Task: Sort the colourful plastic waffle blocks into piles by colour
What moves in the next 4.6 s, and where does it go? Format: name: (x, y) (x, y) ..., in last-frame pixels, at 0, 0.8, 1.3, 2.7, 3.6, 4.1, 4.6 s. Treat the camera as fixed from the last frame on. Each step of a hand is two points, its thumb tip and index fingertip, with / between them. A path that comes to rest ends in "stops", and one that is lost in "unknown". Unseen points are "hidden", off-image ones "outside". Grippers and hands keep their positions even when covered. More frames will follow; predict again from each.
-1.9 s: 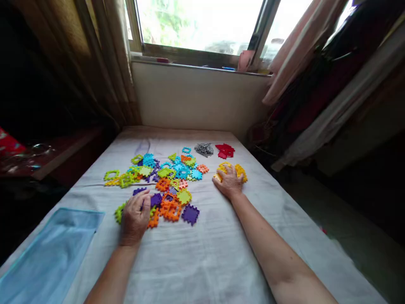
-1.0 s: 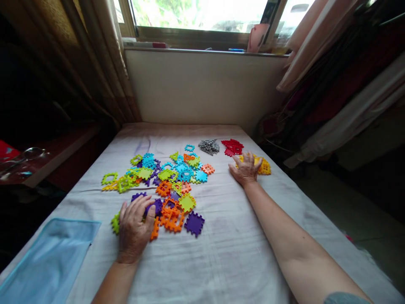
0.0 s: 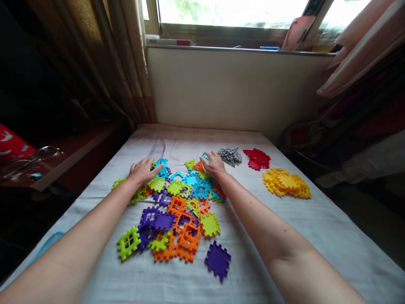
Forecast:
solid purple square block: (218, 260) (218, 260) (230, 220) (249, 214) (251, 217) stops
solid purple square block: (165, 221) (164, 221) (173, 212) (175, 213) (179, 207) (252, 199) (248, 209)
green four-pane window block: (128, 242) (130, 245) (132, 246) (148, 264) stops
left hand: (159, 165)/(155, 160) (169, 238)/(162, 203) (178, 224)/(170, 200) (140, 214)/(144, 206) (143, 215)/(147, 207) stops
right hand: (200, 158)/(203, 153) (207, 215)/(205, 194) (222, 218)/(221, 206) (244, 219)/(246, 207) (183, 213)/(184, 203) (252, 205)/(257, 196) (236, 204)/(235, 197)

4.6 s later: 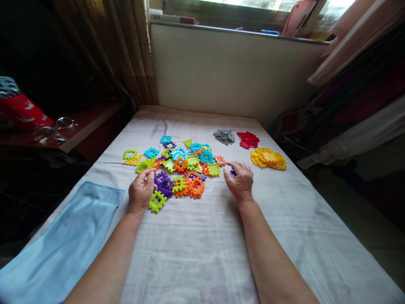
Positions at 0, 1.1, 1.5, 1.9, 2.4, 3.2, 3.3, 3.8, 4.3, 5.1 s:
purple square frame block: (162, 180) (230, 163) (240, 171) (243, 172) (243, 172) (243, 172) (243, 172) (243, 172) (243, 172) hidden
solid purple square block: hidden (169, 189) (169, 189) (169, 189) (169, 189) (190, 174) (202, 168) (248, 181) stops
purple four-pane window block: hidden hidden hidden (167, 180) (167, 180) (167, 180) (167, 180) (176, 183) (187, 185) (244, 178)
green four-pane window block: (157, 201) (157, 201) (157, 201) (157, 201) (156, 197) hidden hidden hidden (135, 196) (135, 196)
left hand: (153, 173)/(155, 171) (165, 179)/(163, 178) (168, 192)/(166, 180) (166, 209)/(166, 181) (164, 203)/(163, 178) (173, 193)/(176, 182) (173, 192)/(175, 183) (174, 190)/(172, 185) (182, 194)/(183, 181) (189, 202)/(191, 188)
right hand: (225, 169)/(224, 165) (227, 166)/(228, 159) (244, 173)/(244, 170) (194, 177)/(192, 176) (176, 200)/(170, 183) (193, 173)/(190, 171) (204, 167)/(201, 164) (249, 176)/(248, 174) (197, 180)/(196, 179) (242, 176)/(241, 174)

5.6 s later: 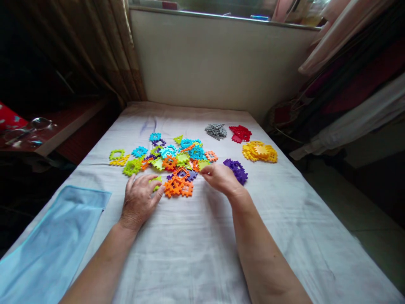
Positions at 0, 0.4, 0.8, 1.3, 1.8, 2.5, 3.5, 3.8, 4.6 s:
solid purple square block: (190, 176) (190, 176) (186, 175) (188, 177) (189, 181) (233, 168) stops
small purple waffle block: hidden hidden hidden (155, 180) (155, 180) (155, 180) (166, 184) (167, 183) (247, 170)
left hand: (164, 189)/(165, 184) (174, 197)/(176, 184) (159, 187)/(157, 177) (162, 189)/(162, 189) (156, 185)/(157, 181) (158, 190)/(157, 181) (165, 187)/(165, 183) (166, 186)/(166, 183) (162, 186)/(163, 180)
right hand: (205, 174)/(201, 174) (189, 181)/(189, 177) (191, 176)/(184, 171) (197, 180)/(192, 177) (193, 185)/(192, 176) (228, 172)/(235, 169) (175, 185)/(173, 185) (173, 186)/(172, 183) (244, 164)/(246, 162)

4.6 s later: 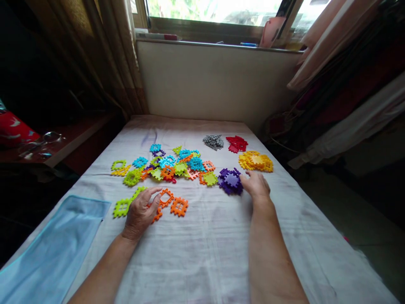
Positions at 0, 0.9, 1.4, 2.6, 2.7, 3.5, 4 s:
heap of mixed-colour waffle blocks: (165, 175) (166, 175) (159, 181) (165, 183) stops
purple square frame block: hidden hidden (176, 172) (174, 168) (179, 167) (220, 186) (220, 186)
left hand: (159, 196)/(161, 190) (175, 173)/(172, 165) (158, 192)/(156, 192) (178, 174)/(173, 168) (183, 175)/(179, 167) (207, 184)/(204, 174) (150, 174)/(146, 174)
right hand: (239, 174)/(242, 171) (185, 184)/(186, 186) (180, 186)/(180, 178) (263, 166)/(255, 164) (264, 168)/(257, 164) (259, 168)/(254, 165) (255, 168)/(251, 165)

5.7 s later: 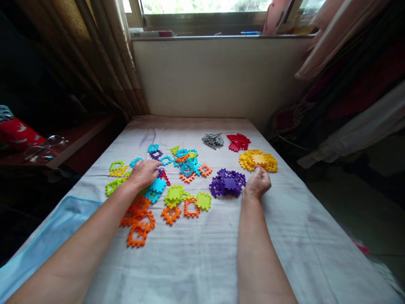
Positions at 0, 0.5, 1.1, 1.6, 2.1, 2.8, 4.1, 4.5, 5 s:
purple openwork block: (152, 171) (155, 171) (152, 163) (179, 167) (208, 171) (223, 175) (223, 175) hidden hidden
purple waffle block: hidden hidden hidden hidden (148, 169) (148, 169) (179, 163) (214, 173) (213, 179)
left hand: (158, 171)/(164, 165) (153, 177)/(160, 170) (153, 169)/(156, 158) (154, 173)/(156, 171) (211, 176)/(207, 166) (208, 175)/(211, 172) (179, 167)/(176, 164) (213, 175)/(210, 170) (169, 165)/(166, 161)

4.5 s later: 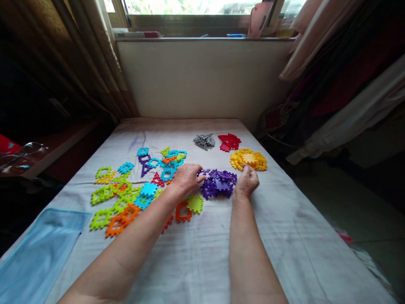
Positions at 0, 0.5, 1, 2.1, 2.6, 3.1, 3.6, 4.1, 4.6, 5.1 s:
purple triangle block: (146, 169) (144, 168) (142, 167) (199, 176) (199, 176) (199, 176) (199, 176) hidden hidden hidden
purple square frame block: (144, 158) (144, 158) (144, 158) (144, 158) (145, 158) (190, 161) (206, 172) hidden hidden hidden
pile of purple waffle blocks: hidden hidden hidden (215, 183) (215, 183) (215, 183) (215, 183) (211, 181) (207, 165) (206, 159)
left hand: (205, 177)/(201, 172) (159, 168)/(157, 165) (144, 172)/(139, 173) (186, 169)/(187, 165) (144, 163)/(143, 161) (189, 167)/(189, 166) (194, 171)/(196, 168) (184, 177)/(188, 169) (185, 181)/(186, 171) (186, 184)/(185, 171)
right hand: (246, 167)/(242, 165) (245, 167)/(240, 166) (246, 167)/(240, 166) (245, 167)/(240, 165) (245, 166)/(239, 165) (244, 166)/(240, 164) (243, 165)/(239, 164) (201, 193)/(210, 172) (197, 171)/(205, 159) (196, 162)/(204, 153)

